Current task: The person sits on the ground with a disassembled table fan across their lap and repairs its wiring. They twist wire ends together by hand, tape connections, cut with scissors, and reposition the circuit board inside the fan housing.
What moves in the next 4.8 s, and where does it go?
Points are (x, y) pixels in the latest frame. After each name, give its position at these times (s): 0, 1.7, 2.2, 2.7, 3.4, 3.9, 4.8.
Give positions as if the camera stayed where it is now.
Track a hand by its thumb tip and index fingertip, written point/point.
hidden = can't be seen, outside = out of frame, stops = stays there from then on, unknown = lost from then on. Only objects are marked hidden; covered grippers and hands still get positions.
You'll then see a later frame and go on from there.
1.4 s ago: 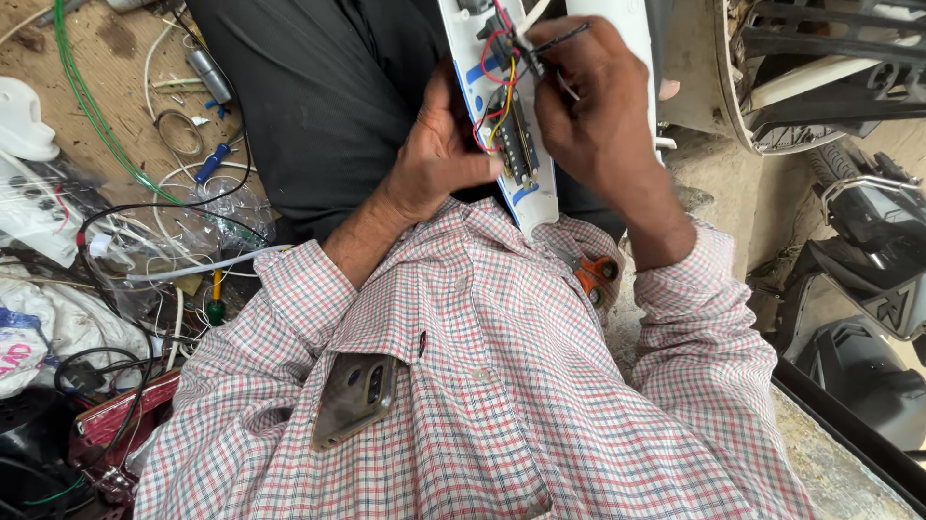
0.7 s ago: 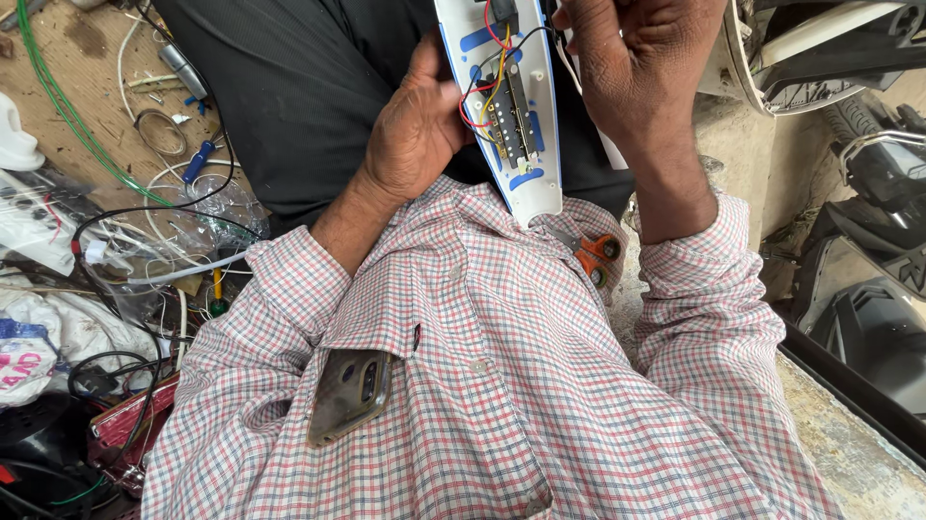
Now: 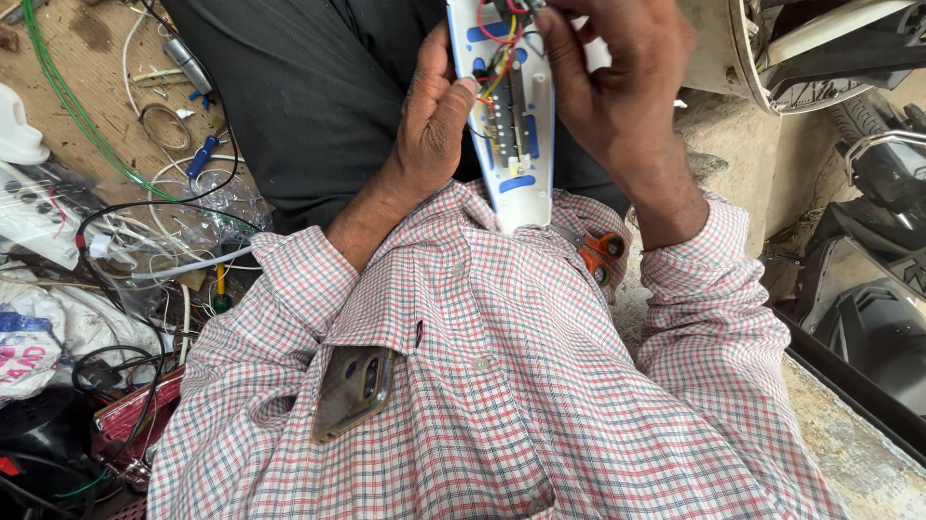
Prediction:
white and blue fan switch housing: (503, 94) hidden hidden (452, 61) (415, 3) outside (408, 18)
black capacitors with bunch of wires: (514, 12) (519, 1) outside outside outside outside outside
right hand: (537, 14)/(545, 5) (538, 14)/(522, 8) (512, 20)/(495, 3) (516, 21)/outside outside outside (465, 38)/(470, 4)

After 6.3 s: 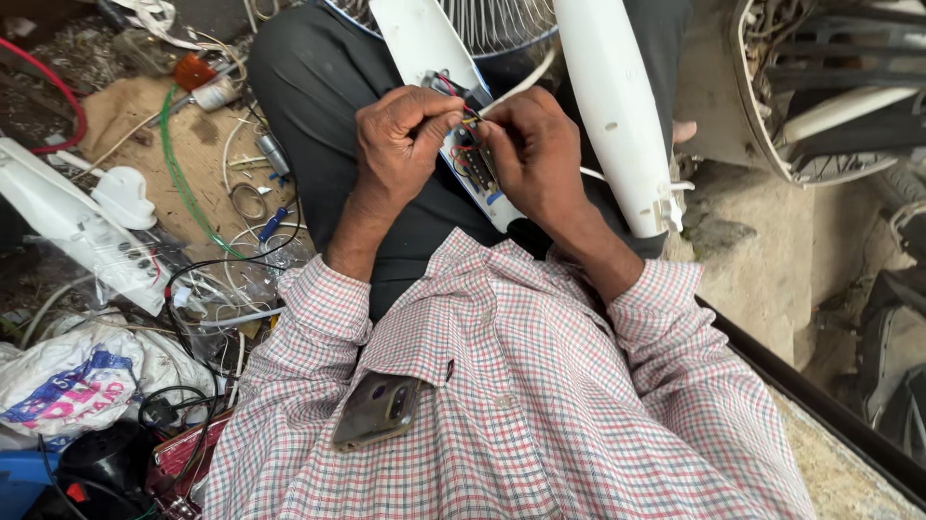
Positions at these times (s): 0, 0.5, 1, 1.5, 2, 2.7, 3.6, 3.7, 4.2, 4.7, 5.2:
white and blue fan switch housing: (446, 101) (446, 101) (446, 101) (446, 101) (446, 101) (446, 101) (477, 141) (483, 135) (491, 145) (498, 140) (497, 139)
black capacitors with bunch of wires: (463, 101) (459, 96) (468, 127) (468, 127) (468, 127) (468, 127) (507, 109) (515, 108) (504, 107) (532, 101) (526, 91)
orange-handled scissors: (616, 305) (616, 305) (616, 305) (609, 285) (321, 208) (222, 211) stops
left hand: (458, 109)/(454, 99) (410, 83)/(405, 68) (357, 110)/(353, 106) (356, 130)/(355, 130) (352, 209)/(334, 183) (421, 181)/(388, 132) (457, 154)/(458, 107) (458, 152)/(454, 96) (452, 115)/(483, 84) (448, 117)/(477, 79) (457, 115)/(498, 95)
right hand: (487, 123)/(497, 127) (489, 108)/(505, 124) (601, 195)/(622, 179) (612, 303)/(608, 267) (476, 213)/(479, 172) (609, 158)/(622, 131) (539, 124)/(544, 114) (540, 119)/(545, 116) (543, 152)/(540, 132) (537, 102)/(545, 83) (546, 90)/(560, 87)

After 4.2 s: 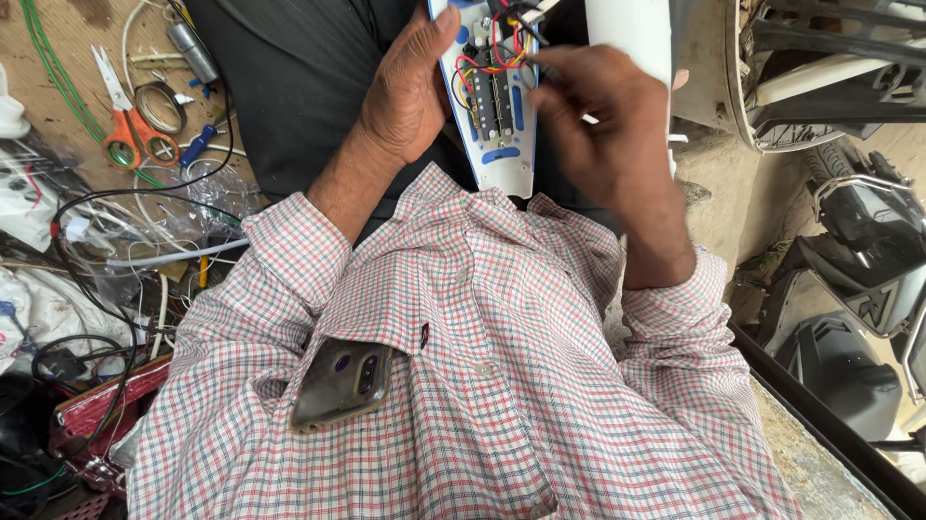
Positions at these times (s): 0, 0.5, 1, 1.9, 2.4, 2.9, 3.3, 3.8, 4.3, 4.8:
white and blue fan switch housing: (488, 65) (504, 59) (504, 57) (512, 13) (513, 10) outside outside outside outside outside
black capacitors with bunch of wires: (509, 17) (541, 15) outside (528, 19) (517, 11) (515, 10) (520, 12) (520, 8) (516, 5) outside
left hand: (438, 22)/outside (433, 23)/outside (444, 22)/(492, 6) (473, 53)/outside (470, 90)/(476, 4) (472, 86)/(482, 0) (472, 89)/(489, 1) (471, 89)/(484, 1) (475, 87)/outside (486, 89)/(488, 8)
right hand: (546, 83)/(546, 56) (544, 17)/outside (557, 4)/(574, 2) (562, 34)/(590, 5) (553, 28)/outside (586, 99)/(584, 11) (566, 90)/(563, 15) (555, 90)/(549, 21) (559, 84)/(554, 18) outside

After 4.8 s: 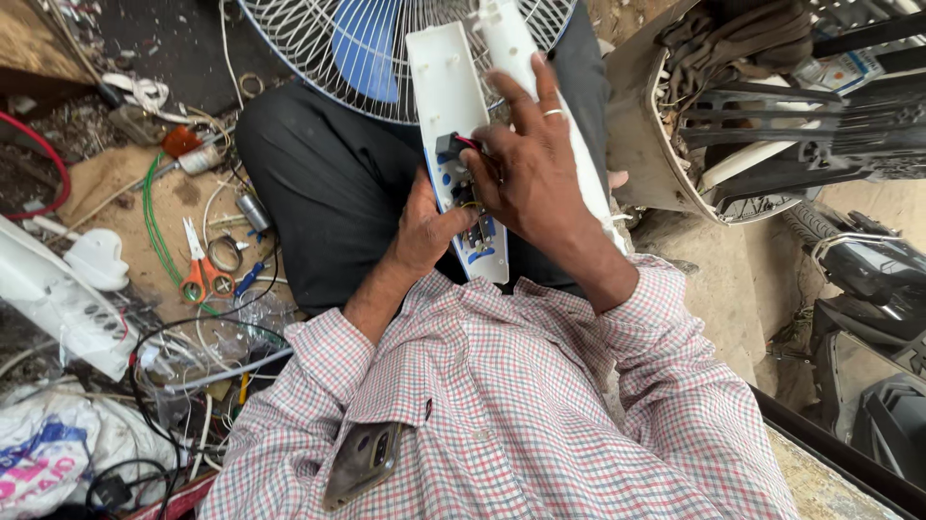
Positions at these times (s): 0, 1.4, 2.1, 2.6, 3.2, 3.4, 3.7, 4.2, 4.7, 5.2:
white and blue fan switch housing: (459, 156) (465, 169) (474, 182) (481, 193) (483, 192) (486, 191) (484, 187) (484, 189) (483, 191) (485, 197)
black capacitors with bunch of wires: (470, 147) (489, 146) (486, 147) (493, 158) (497, 151) (498, 149) (492, 138) (492, 144) (485, 151) (494, 158)
left hand: (467, 214)/(461, 161) (464, 214)/(474, 160) (448, 178)/(476, 158) (463, 197)/(480, 176) (466, 200)/(482, 173) (468, 198)/(484, 173) (468, 196)/(480, 161) (472, 201)/(480, 160) (468, 203)/(475, 161) (467, 206)/(477, 166)
right hand: (467, 155)/(478, 134) (537, 174)/(543, 151) (520, 166)/(515, 160) (504, 159)/(536, 125) (500, 175)/(513, 146) (509, 165)/(521, 139) (480, 143)/(507, 131) (477, 152)/(507, 151) (484, 162)/(504, 163) (518, 147)/(519, 161)

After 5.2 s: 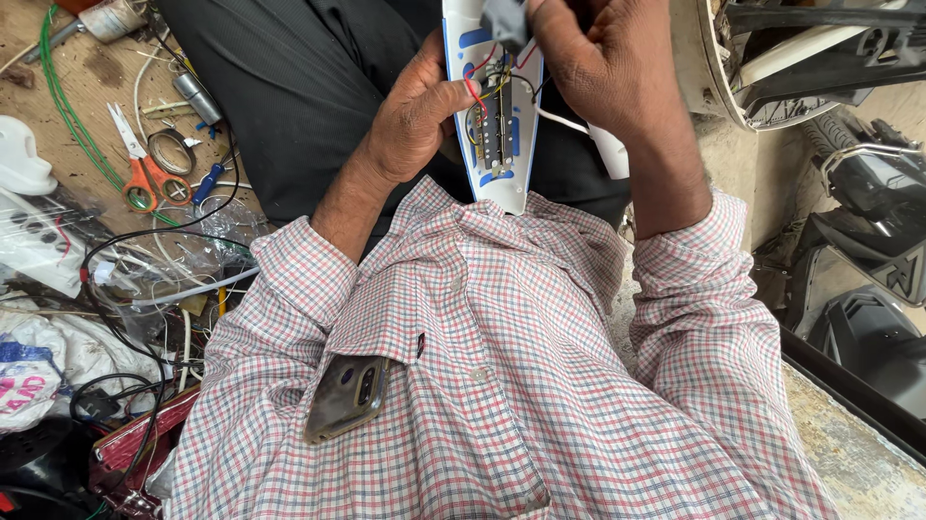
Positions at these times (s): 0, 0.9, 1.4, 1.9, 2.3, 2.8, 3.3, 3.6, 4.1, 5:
white and blue fan switch housing: (492, 79) (498, 56) (494, 42) (493, 38) (494, 41) (500, 32) (501, 46) (500, 50) (501, 58) (489, 64)
black capacitors with bunch of wires: (509, 20) outside outside outside outside outside outside outside outside outside
left hand: (470, 91)/(484, 36) (480, 89)/(491, 35) (477, 84)/(488, 30) (482, 77)/(492, 17) (476, 82)/(490, 30) (481, 89)/(496, 31) (479, 89)/(496, 30) (482, 88)/(497, 30) (479, 87)/(493, 33) (457, 66)/(484, 25)
right hand: (544, 3)/(543, 27) (523, 37)/outside (524, 43)/outside outside (501, 39)/outside outside outside outside outside (555, 30)/outside

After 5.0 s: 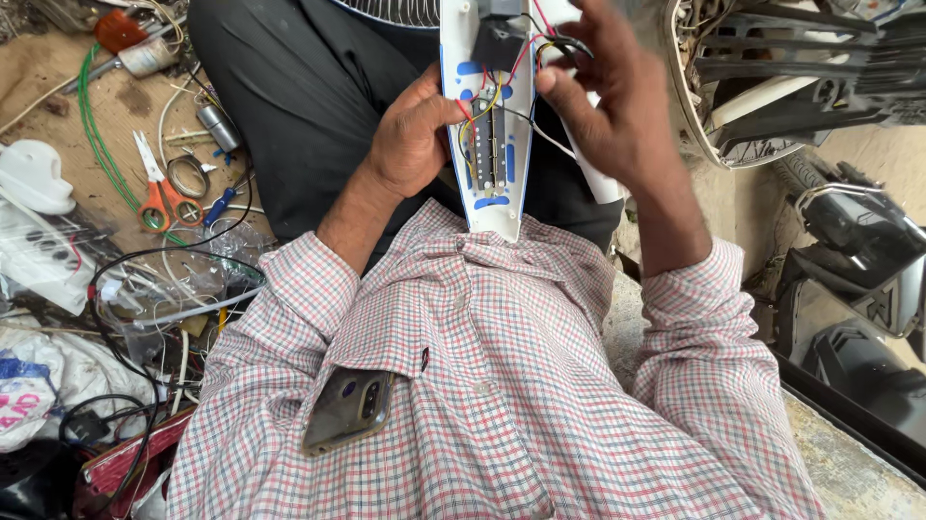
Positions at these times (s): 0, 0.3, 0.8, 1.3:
white and blue fan switch housing: (489, 104) (505, 99) (490, 101) (548, 127)
black capacitors with bunch of wires: (509, 38) (518, 26) (491, 27) (498, 73)
left hand: (461, 105)/(485, 71) (482, 107)/(499, 69) (481, 84)/(489, 49) (545, 79)/(547, 68)
right hand: (550, 74)/outside (549, 66)/(555, 10) (513, 88)/(514, 26) (553, 145)/(584, 77)

